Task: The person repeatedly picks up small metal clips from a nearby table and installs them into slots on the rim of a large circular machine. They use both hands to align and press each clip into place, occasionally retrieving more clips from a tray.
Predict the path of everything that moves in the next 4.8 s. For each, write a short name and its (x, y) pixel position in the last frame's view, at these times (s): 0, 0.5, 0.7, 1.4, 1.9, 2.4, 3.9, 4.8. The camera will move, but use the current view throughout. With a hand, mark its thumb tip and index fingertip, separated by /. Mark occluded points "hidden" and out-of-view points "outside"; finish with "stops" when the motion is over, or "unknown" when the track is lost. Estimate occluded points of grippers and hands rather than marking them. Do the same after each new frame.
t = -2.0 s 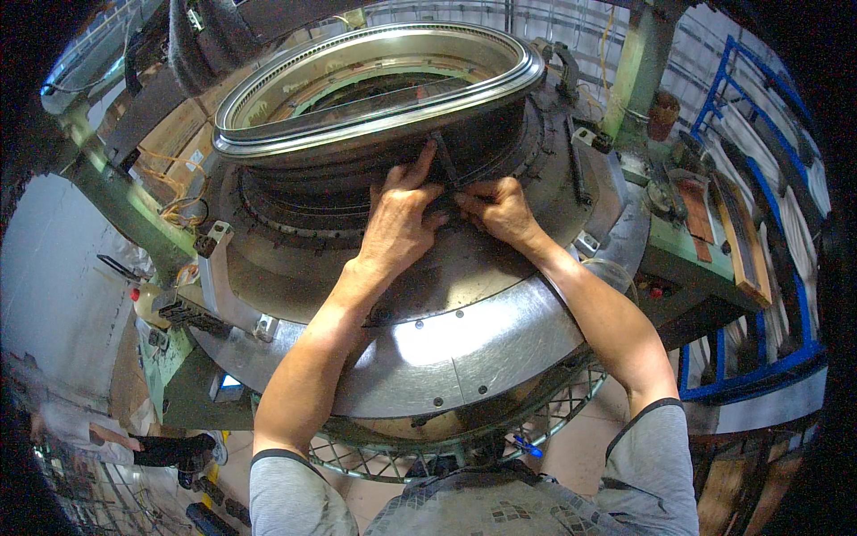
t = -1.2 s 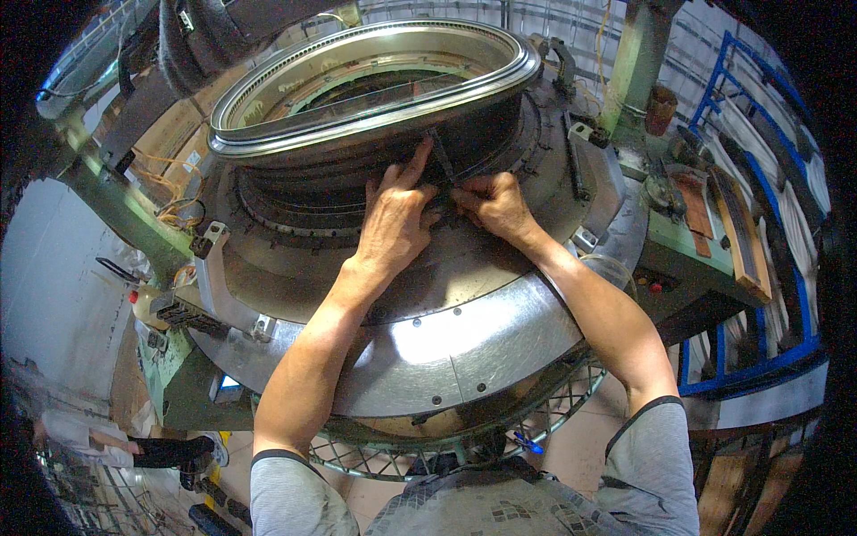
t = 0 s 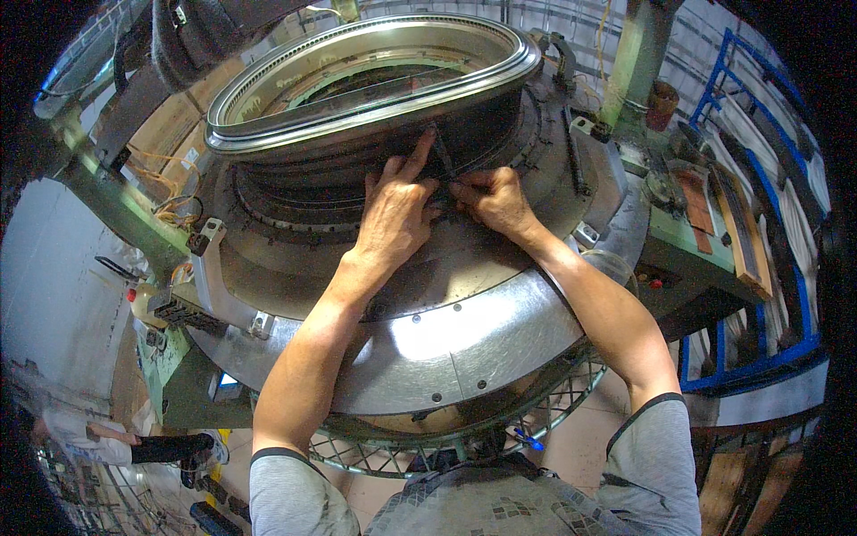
left hand: (429, 209)/(431, 195) (429, 207)/(431, 196) (428, 208)/(428, 197) (423, 210)/(428, 195) (421, 210)/(426, 198) (418, 206)/(428, 193) (397, 180)/(397, 172) (379, 188)/(407, 135)
right hand: (451, 185)/(456, 194) (455, 188)/(456, 189) (452, 185)/(455, 188) (454, 190)/(455, 188) (450, 185)/(454, 190) (451, 185)/(456, 191) (434, 152)/(450, 149) (428, 158)/(416, 156)

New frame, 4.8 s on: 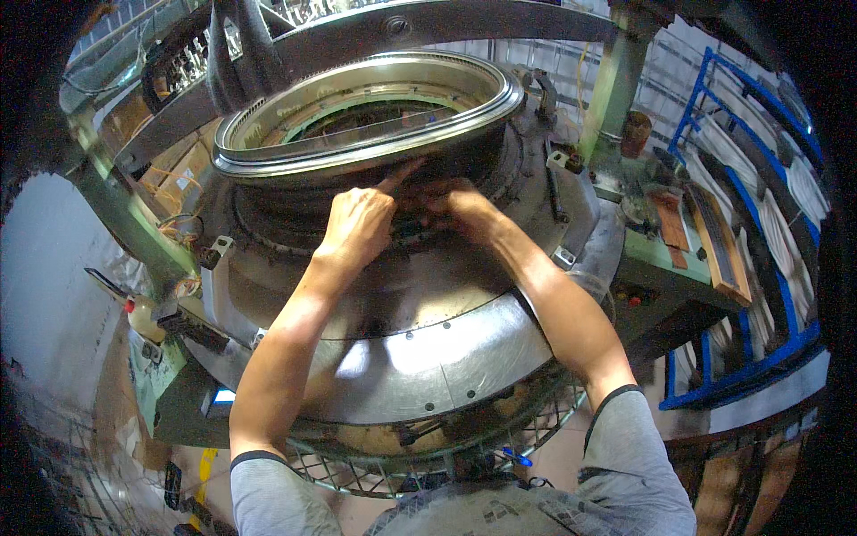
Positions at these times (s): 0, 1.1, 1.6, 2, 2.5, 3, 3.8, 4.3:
left hand: (375, 217)/(402, 168) (296, 258)/(309, 219) (430, 486)/(418, 473) (586, 507)/(590, 490) (632, 469)/(637, 452) (664, 427)/(665, 412) (654, 421)/(652, 407) (646, 427)/(643, 412)
right hand: (419, 190)/(408, 188) (482, 347)/(479, 340) (589, 424)/(579, 423) (626, 445)/(619, 448) (675, 394)/(668, 397) unknown

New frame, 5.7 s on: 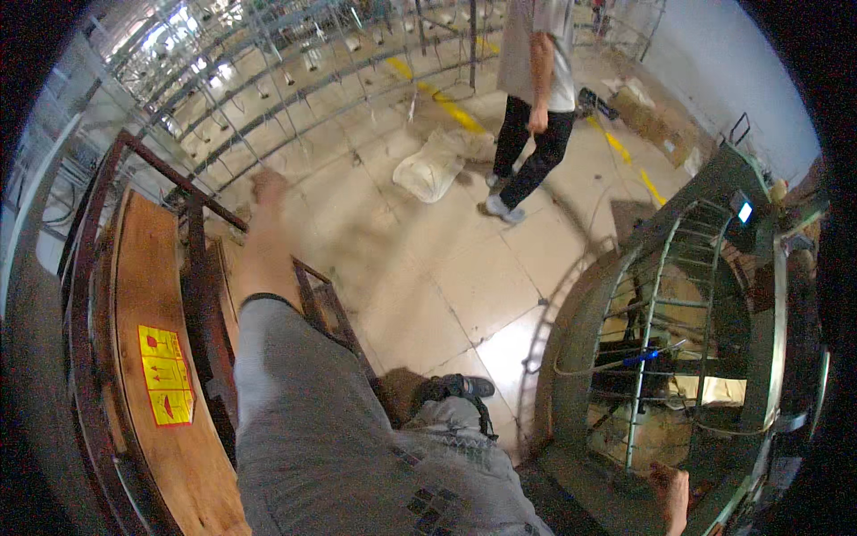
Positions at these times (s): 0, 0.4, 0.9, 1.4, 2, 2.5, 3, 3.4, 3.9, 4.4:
left hand: (281, 163)/(274, 155) (312, 154)/(307, 147) (583, 417)/(599, 419) (651, 452)/(657, 452) (667, 512)/(673, 522) (674, 469)/(678, 470) (664, 477)/(668, 479) (660, 468)/(665, 468) (660, 496)/(666, 497) (695, 427)/(692, 417)
right hand: (655, 474)/(657, 467) (663, 465)/(667, 449) (652, 527)/(662, 520) unknown

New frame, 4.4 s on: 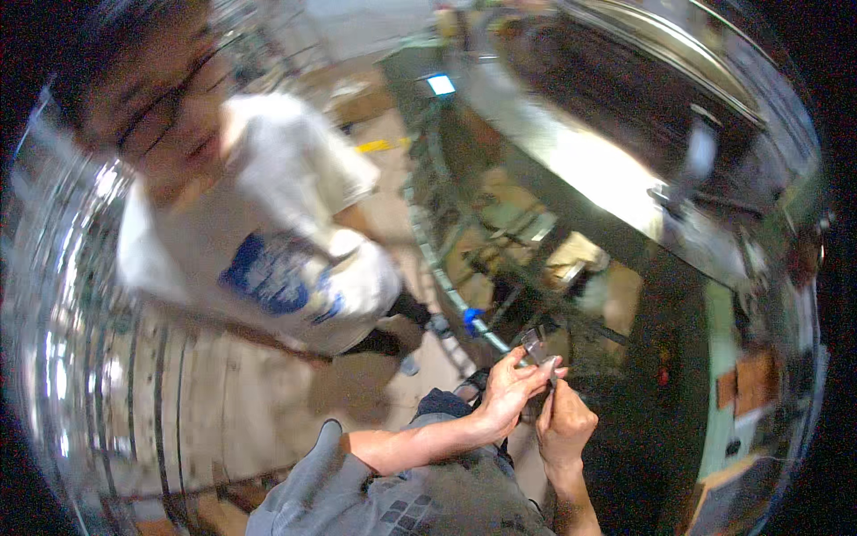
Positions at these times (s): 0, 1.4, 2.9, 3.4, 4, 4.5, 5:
flat bunch of metal needles: (538, 351) (216, 398) (194, 410) (225, 401) (319, 419) (324, 399) (377, 354)
left hand: (549, 365)/(545, 349) (226, 400)/(227, 398) (200, 419)/(200, 413) (224, 417)/(230, 409) (307, 436)/(323, 421) (312, 408)/(331, 395) (376, 359)/(389, 350)
right hand: (554, 392)/(559, 377) (207, 399)/(206, 397) (189, 407)/(186, 399) (221, 399)/(225, 383) (311, 421)/(325, 405) (332, 394)/(344, 386) (390, 335)/(403, 328)

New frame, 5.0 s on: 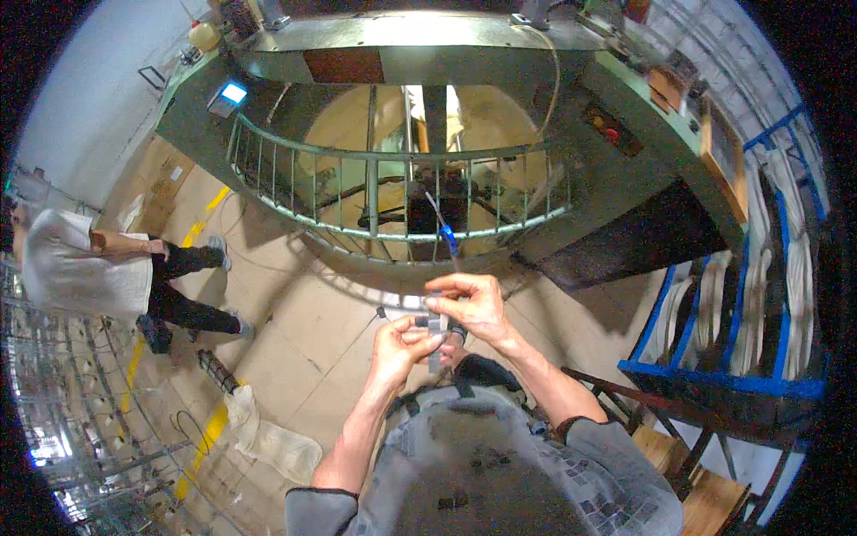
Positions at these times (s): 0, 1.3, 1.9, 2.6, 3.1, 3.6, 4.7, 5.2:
flat bunch of metal needles: (435, 334) (364, 186) (358, 196) (358, 191) (345, 160) (341, 158) (400, 140) (399, 132)
blue air blow gun: (449, 236) (439, 232) (478, 227) (450, 226) (415, 212) (415, 209) (480, 180) hidden
left hand: (439, 339)/(434, 323) (367, 181)/(362, 153) (359, 186)/(349, 165) (354, 169)/(340, 154) (346, 146)/(326, 123) (339, 144)/(315, 124) (401, 129)/(390, 119) (397, 133)/(402, 123)
right hand: (431, 303)/(430, 288) (430, 244)/(442, 238) (463, 220)/(464, 228) (432, 230)/(437, 227) (397, 224)/(418, 231) (395, 226)/(416, 230) (403, 177)/(405, 166) (396, 119)/(401, 125)

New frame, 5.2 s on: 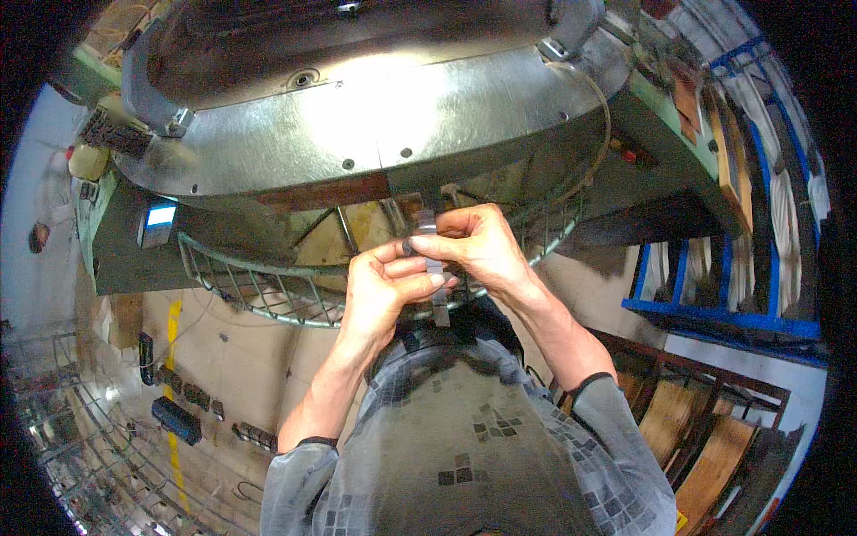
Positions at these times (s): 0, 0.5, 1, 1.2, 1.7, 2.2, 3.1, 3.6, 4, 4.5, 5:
flat bunch of metal needles: (434, 267) (423, 244) (423, 277) (424, 273) (416, 285) (407, 272) (412, 272) (415, 265) (416, 251) (414, 249) (407, 280)
left hand: (439, 278)/(430, 247) (428, 258)/(425, 240) (420, 295)/(418, 273) (419, 297)/(417, 277) (413, 298)/(410, 277) (403, 288)/(404, 267) (411, 283)/(405, 261) (417, 276)/(407, 259) (425, 270)/(414, 249) (425, 275)/(416, 246) (421, 317)/(410, 286)
right hand: (423, 247)/(426, 245) (415, 214)/(409, 216) (410, 242)/(415, 251) (412, 241)/(416, 246) (409, 234)/(412, 247) (406, 243)/(405, 255) (415, 232)/(415, 238) (413, 243)/(408, 248) (418, 237)/(403, 226) (409, 227)/(398, 224) (402, 271)/(395, 259)

